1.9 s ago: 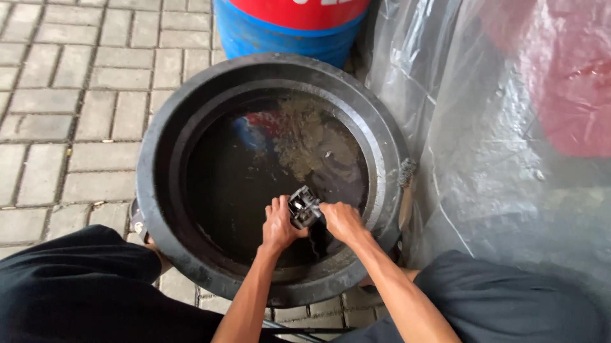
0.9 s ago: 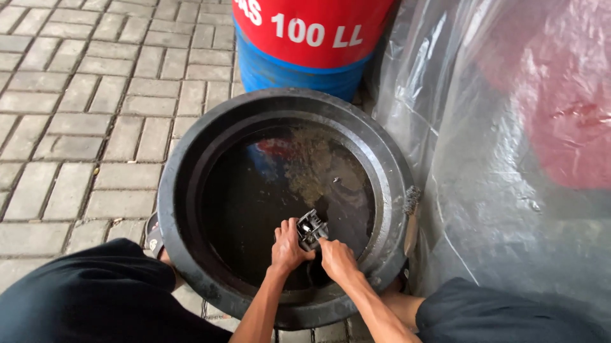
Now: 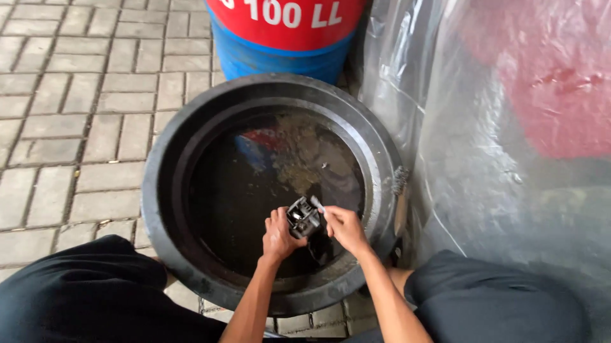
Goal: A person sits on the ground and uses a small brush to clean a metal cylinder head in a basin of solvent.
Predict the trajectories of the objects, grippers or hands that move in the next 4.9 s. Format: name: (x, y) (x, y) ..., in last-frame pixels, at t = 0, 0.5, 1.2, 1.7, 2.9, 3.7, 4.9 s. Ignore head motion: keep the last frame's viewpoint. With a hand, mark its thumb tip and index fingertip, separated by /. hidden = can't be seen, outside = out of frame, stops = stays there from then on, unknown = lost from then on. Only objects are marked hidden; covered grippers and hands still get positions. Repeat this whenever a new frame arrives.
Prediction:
small light-handled brush: (318, 206) (314, 228) (315, 223) (316, 221) (316, 217) (309, 223) (336, 206)
right hand: (328, 212)/(321, 209) (324, 230)/(322, 235) (321, 230)/(315, 234) (322, 226)/(317, 230) (328, 225)/(323, 225) (321, 237)/(313, 230) (343, 216)/(340, 209)

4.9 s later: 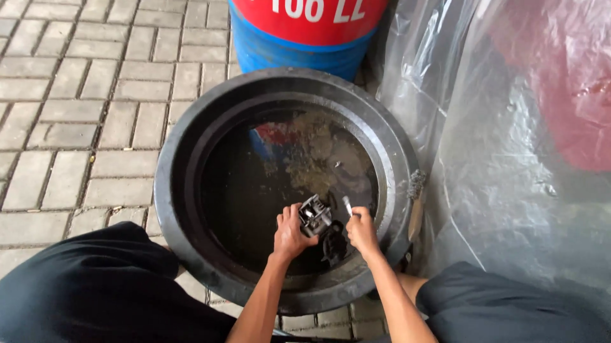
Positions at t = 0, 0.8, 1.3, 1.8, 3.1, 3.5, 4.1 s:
small light-handled brush: (348, 207) (327, 225) (326, 220) (317, 233) (327, 220) stops
right hand: (355, 218)/(352, 210) (331, 230)/(323, 232) (332, 231)/(328, 237) (321, 245)/(320, 248) (334, 226)/(327, 221) stops

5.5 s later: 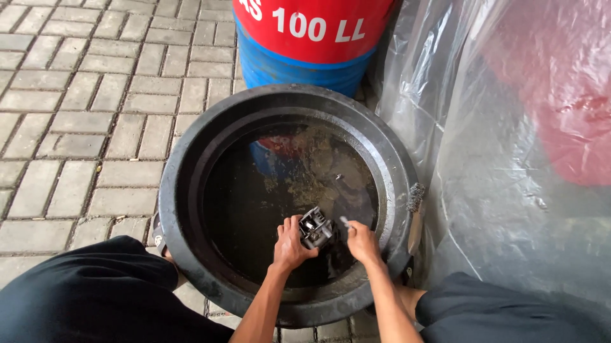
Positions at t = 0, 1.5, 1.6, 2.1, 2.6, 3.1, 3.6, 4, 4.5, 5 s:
small light-handled brush: (346, 223) (331, 220) (325, 221) (320, 229) (319, 229) (330, 222) (327, 223) (325, 233) (327, 228) (330, 228)
right hand: (351, 227)/(345, 225) (334, 227)/(328, 230) (332, 228)/(326, 231) (324, 236)/(321, 243) (324, 236)/(321, 241) (336, 227)/(334, 230) (331, 228)/(331, 236) (327, 234)/(325, 243) (330, 233)/(330, 241) (335, 233)/(333, 235)

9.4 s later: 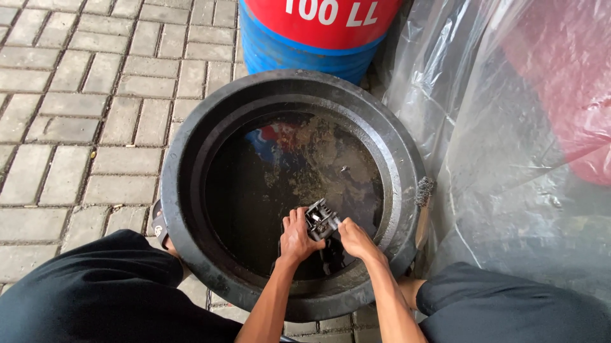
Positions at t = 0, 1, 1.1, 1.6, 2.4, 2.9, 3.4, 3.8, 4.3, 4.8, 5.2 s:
small light-handled brush: (336, 221) (340, 210) (343, 212) (334, 214) (332, 218) (332, 220) (333, 218) (332, 220) (333, 217) (332, 214) (341, 204)
right hand: (342, 225)/(342, 234) (342, 208)/(341, 221) (343, 210)/(344, 221) (338, 211)/(345, 223) (338, 215)/(337, 225) (337, 217)/(338, 226) (338, 219)/(340, 224) (335, 221)/(336, 227) (339, 212)/(345, 221) (336, 211)/(343, 221) (345, 204)/(351, 219)

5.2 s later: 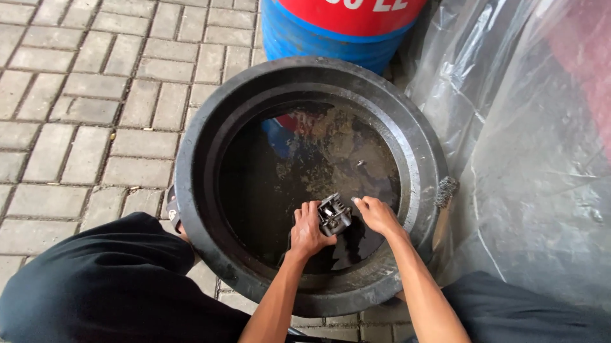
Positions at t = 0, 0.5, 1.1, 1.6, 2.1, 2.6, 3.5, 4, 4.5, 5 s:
small light-handled brush: (355, 200) (351, 212) stops
right hand: (359, 200)/(364, 215) (356, 216)/(353, 220) (356, 215)/(355, 224) (357, 223)/(353, 223) (356, 219)/(351, 221) (359, 216)/(355, 217) (358, 213)/(353, 213) (358, 212)/(353, 209) (358, 213)/(353, 214) (356, 216)/(353, 220)

